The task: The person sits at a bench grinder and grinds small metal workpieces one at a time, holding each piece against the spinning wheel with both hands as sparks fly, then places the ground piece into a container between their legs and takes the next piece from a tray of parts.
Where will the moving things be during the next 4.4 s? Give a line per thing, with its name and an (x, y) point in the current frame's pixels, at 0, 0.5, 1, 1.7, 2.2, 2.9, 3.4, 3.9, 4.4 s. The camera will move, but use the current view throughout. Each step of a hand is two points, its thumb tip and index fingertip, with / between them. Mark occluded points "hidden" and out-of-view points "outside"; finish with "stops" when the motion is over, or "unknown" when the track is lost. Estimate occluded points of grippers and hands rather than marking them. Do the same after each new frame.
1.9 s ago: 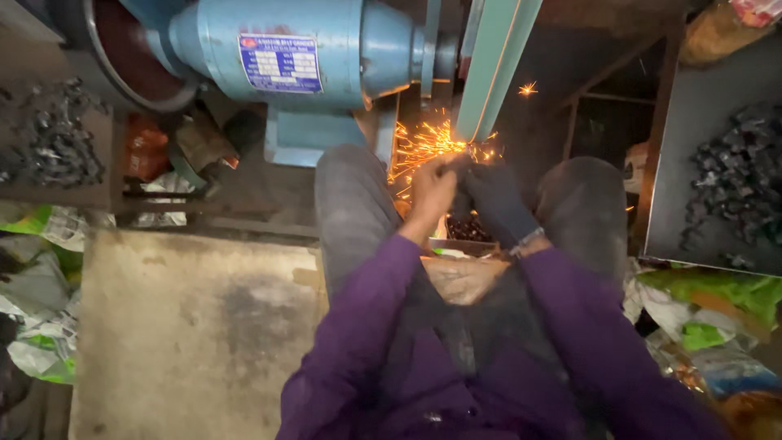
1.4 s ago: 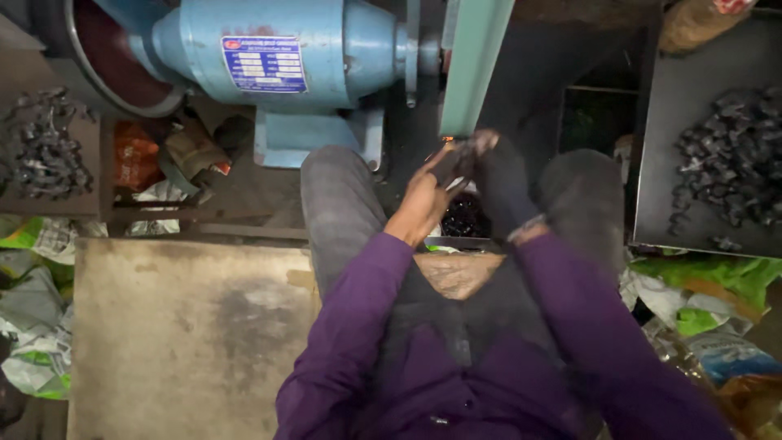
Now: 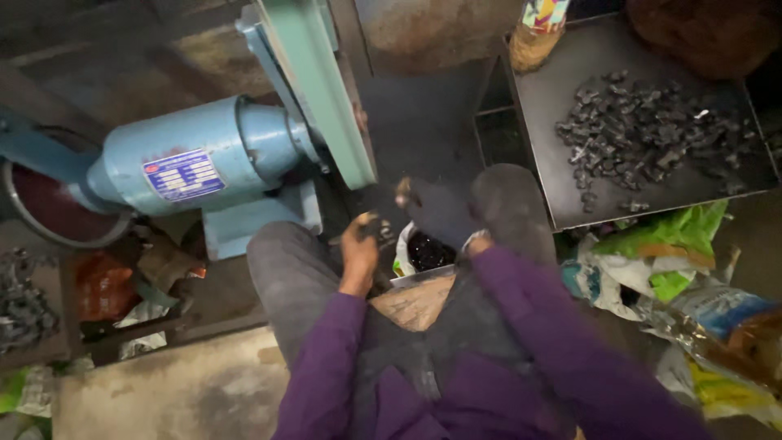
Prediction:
small metal workpiece: (402, 198) (383, 198) (388, 195) (382, 204) (391, 186) (381, 198) (396, 183) hidden hidden
left hand: (378, 226)/(380, 211) (376, 231)/(377, 207) (384, 220)/(385, 200) (376, 215)/(383, 199) (394, 207)/(396, 185) (377, 208)/(384, 196) (391, 211)/(393, 188) (455, 275)/(481, 247) (415, 193)/(412, 164)
right hand: (398, 203)/(397, 197) (384, 208)/(382, 216) (388, 210)/(387, 203) (389, 212)/(388, 211) (398, 180)/(392, 186) (384, 215)/(383, 222) (401, 172)/(393, 177) (557, 143)/(567, 131) (397, 263)/(389, 251)

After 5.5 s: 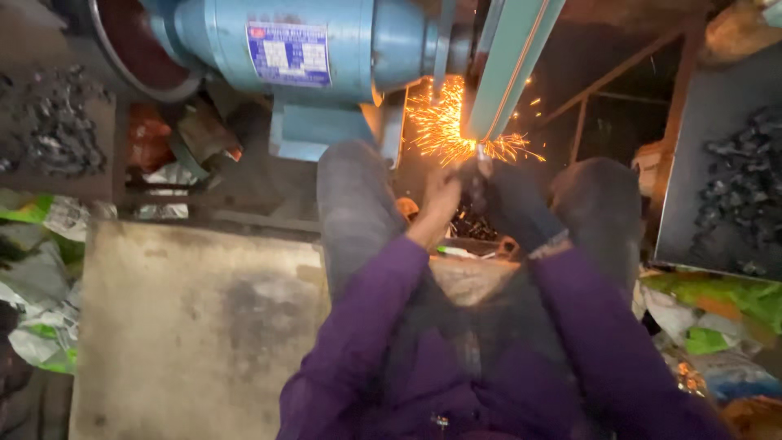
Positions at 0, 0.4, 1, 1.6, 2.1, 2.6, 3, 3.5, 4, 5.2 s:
small metal workpiece: (480, 156) (480, 167) (479, 173) (491, 147) (470, 152) (493, 146) hidden hidden hidden hidden
small metal workpiece: hidden hidden hidden hidden hidden hidden hidden (503, 168) (467, 160) (482, 153)
left hand: (460, 181)/(472, 168) (470, 166)/(485, 158) (463, 174)/(475, 164) (478, 164)/(488, 145) (462, 161)/(477, 152) (468, 163)/(482, 149) (492, 270)/(527, 246) (468, 189)/(476, 166) (441, 187)/(451, 162) (476, 158)/(492, 153)
right hand: (482, 164)/(474, 166) (482, 178)/(474, 177) (484, 180)/(486, 172) (501, 155)/(489, 159) (470, 169)/(467, 176) (506, 138)/(497, 139) (660, 151)/(679, 134) (522, 176)/(536, 156) (477, 176)/(467, 184) (488, 157)/(482, 164)

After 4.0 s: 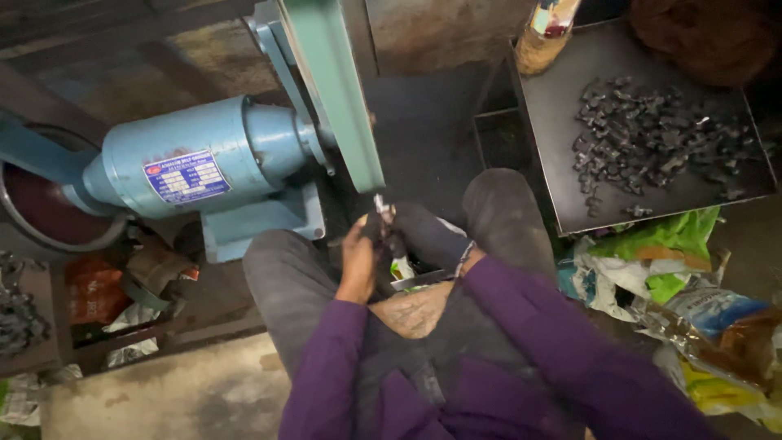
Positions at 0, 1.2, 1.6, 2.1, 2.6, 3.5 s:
small metal workpiece: (381, 208) (390, 198) (388, 227) (394, 203) (379, 199) (426, 206)
left hand: (372, 238)/(372, 214) (387, 204)/(398, 195) (379, 224)/(380, 203) (387, 221)/(390, 195) (380, 209)/(390, 203) (413, 235)/(418, 204)
right hand: (389, 219)/(384, 228) (396, 199)/(393, 207) (393, 215)/(385, 214) (397, 214)/(395, 212) (384, 216)/(380, 223) (430, 220)/(433, 202)

